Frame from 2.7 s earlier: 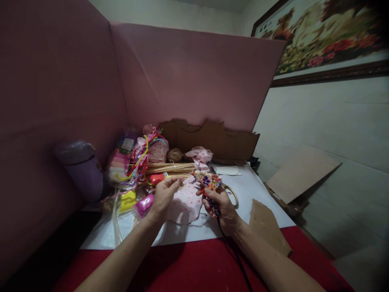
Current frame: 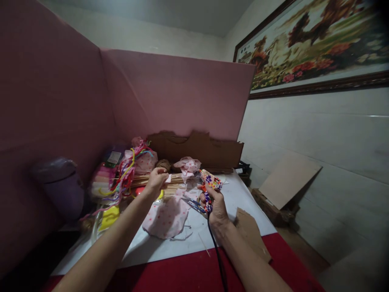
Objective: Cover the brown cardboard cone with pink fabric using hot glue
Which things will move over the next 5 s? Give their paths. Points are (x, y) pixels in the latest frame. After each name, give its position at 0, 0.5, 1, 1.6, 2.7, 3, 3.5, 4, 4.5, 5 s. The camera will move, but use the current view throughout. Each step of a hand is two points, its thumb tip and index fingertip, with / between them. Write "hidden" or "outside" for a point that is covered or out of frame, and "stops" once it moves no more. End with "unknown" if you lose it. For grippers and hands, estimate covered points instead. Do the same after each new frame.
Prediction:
floral hot glue gun: (210, 182) (205, 187) (221, 223) (251, 232) (237, 229) (237, 229) (237, 229) (237, 229) (237, 229) (253, 241)
small pink fabric scrap: (168, 178) (153, 190) stops
small blue snips: (196, 206) (196, 206) (196, 206) (196, 206) (193, 198) (181, 207) (174, 200) (178, 205) (183, 212) (183, 212)
left hand: (171, 172)/(168, 169) (177, 197)/(170, 192) (173, 200)/(167, 193) (174, 201)/(168, 193) (165, 200)/(162, 192) (164, 199)/(161, 192) (166, 202)/(163, 193) (162, 199)/(159, 191) (170, 199)/(165, 189) (168, 200)/(163, 191)
right hand: (207, 184)/(203, 185) (200, 185)/(199, 187) (227, 221)/(230, 226) (261, 239)/(249, 220) (192, 200)/(196, 203) (186, 195)/(185, 214) (177, 194)/(179, 203) (180, 190)/(184, 198) (233, 197)/(233, 201) (256, 238)/(257, 225)

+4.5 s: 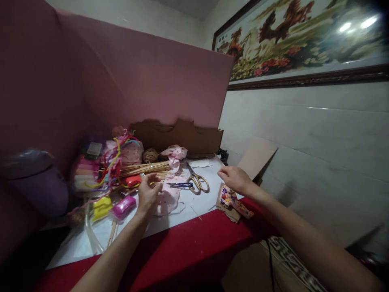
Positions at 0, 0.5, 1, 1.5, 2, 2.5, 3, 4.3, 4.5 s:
floral hot glue gun: (230, 200) (235, 199) (230, 190) (178, 169) (187, 169) (187, 170) (187, 169) (194, 165) (198, 162)
small pink fabric scrap: (143, 176) (144, 176) (143, 178) (163, 181) (173, 182) (170, 182) (171, 181) hidden hidden
left hand: (164, 182)/(157, 175) (162, 184)/(156, 177) (168, 183)/(160, 176) (164, 182)/(156, 175) (166, 183)/(168, 182) (163, 178)/(160, 188) (172, 184)/(167, 187) (174, 185)/(170, 192) (183, 192)/(181, 191)
right hand: (217, 174)/(217, 177) (235, 202)/(235, 193) (220, 193)/(219, 193) (174, 179)/(175, 178) (178, 182)/(181, 186) (179, 182)/(183, 186) (180, 182)/(181, 180) (186, 177)/(189, 175) (190, 174)/(192, 174)

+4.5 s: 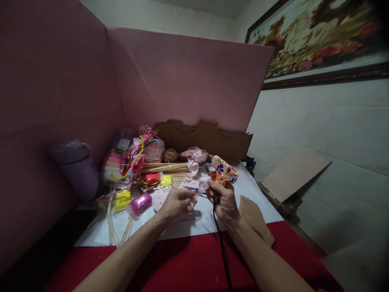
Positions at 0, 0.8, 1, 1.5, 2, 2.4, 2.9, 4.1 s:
floral hot glue gun: (222, 170) (213, 174) (207, 177) (200, 181) (196, 184) stops
small pink fabric scrap: hidden (193, 186) (191, 185) (174, 177) (173, 175) (177, 180) stops
left hand: (199, 199)/(198, 197) (187, 181)/(193, 195) (196, 189)/(195, 201) (177, 179)/(178, 176) (177, 181)/(177, 174) (175, 178)/(179, 178) (180, 179)/(179, 181) (174, 177)/(173, 179)
right hand: (209, 180)/(212, 180) (202, 185)/(203, 181) (196, 188)/(197, 191) (194, 195)/(194, 200) (192, 199)/(187, 195) (192, 199)/(191, 198) (190, 200)/(188, 197) (191, 199)/(190, 200)

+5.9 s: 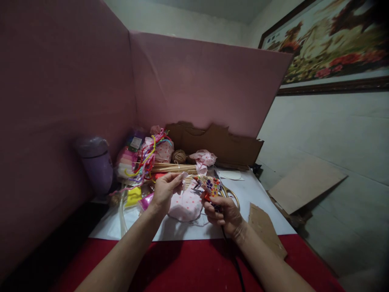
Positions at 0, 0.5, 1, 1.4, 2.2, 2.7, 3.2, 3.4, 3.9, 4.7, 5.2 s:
small pink fabric scrap: (184, 177) (184, 177) (186, 178) (185, 179) (189, 184) (187, 185) (187, 182) (182, 183) (188, 186) stops
left hand: (187, 175)/(185, 178) (185, 174)/(185, 178) (187, 177)/(185, 176) (187, 176)/(186, 178) (190, 184)/(188, 180) (190, 185)/(186, 183) (190, 184)/(188, 177) (188, 184)/(184, 183) (193, 186)/(189, 184) (188, 188)/(193, 179) (192, 183)/(191, 182)
right hand: (211, 199)/(204, 197) (211, 200)/(202, 200) (212, 202)/(201, 201) (209, 200)/(200, 199) (209, 198)/(201, 196) (209, 197)/(201, 197) (208, 195)/(202, 196) stops

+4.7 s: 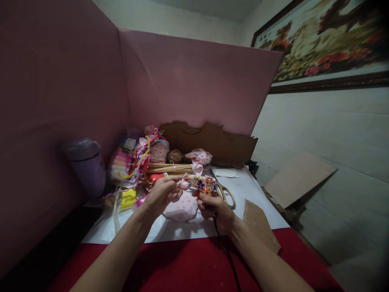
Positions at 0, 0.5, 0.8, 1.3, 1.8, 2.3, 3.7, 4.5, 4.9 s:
floral hot glue gun: (205, 186) (202, 186) (199, 188) (196, 207) (205, 195) (204, 192) (214, 180) (217, 178) (217, 178)
small pink fabric scrap: (184, 183) (182, 184) (181, 184) (177, 186) (177, 180) (184, 181) (180, 185) (183, 183) (254, 189)
left hand: (182, 188)/(188, 179) (187, 182)/(186, 182) (186, 180)/(182, 185) (182, 182)/(171, 188) (183, 175)/(179, 183) (183, 176)/(182, 185) (185, 179)/(183, 181) (185, 177)/(182, 178) (248, 185)/(252, 183)
right hand: (200, 193)/(196, 197) (201, 193)/(195, 198) (197, 197)/(192, 201) (194, 215)/(189, 202) (195, 205)/(199, 206) (196, 202)/(199, 203) (210, 189)/(204, 187) (212, 184)/(208, 184) unknown

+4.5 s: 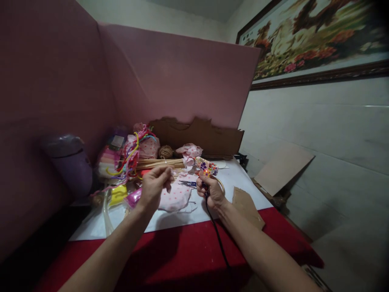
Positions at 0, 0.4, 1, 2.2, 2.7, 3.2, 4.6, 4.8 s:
floral hot glue gun: (205, 168) (205, 168) (204, 168) (209, 168) (207, 169) (207, 169) (217, 166) (218, 164)
cardboard piece covered in pink dotted fabric: (174, 198) (174, 198) (174, 198) (174, 198) (174, 198) (174, 198) (178, 178) (180, 165)
small pink fabric scrap: (172, 173) (231, 167) hidden (170, 179) hidden hidden hidden hidden
left hand: (173, 167)/(171, 169) (226, 164)/(230, 162) (221, 186)/(228, 183) (170, 182)/(167, 188) unknown

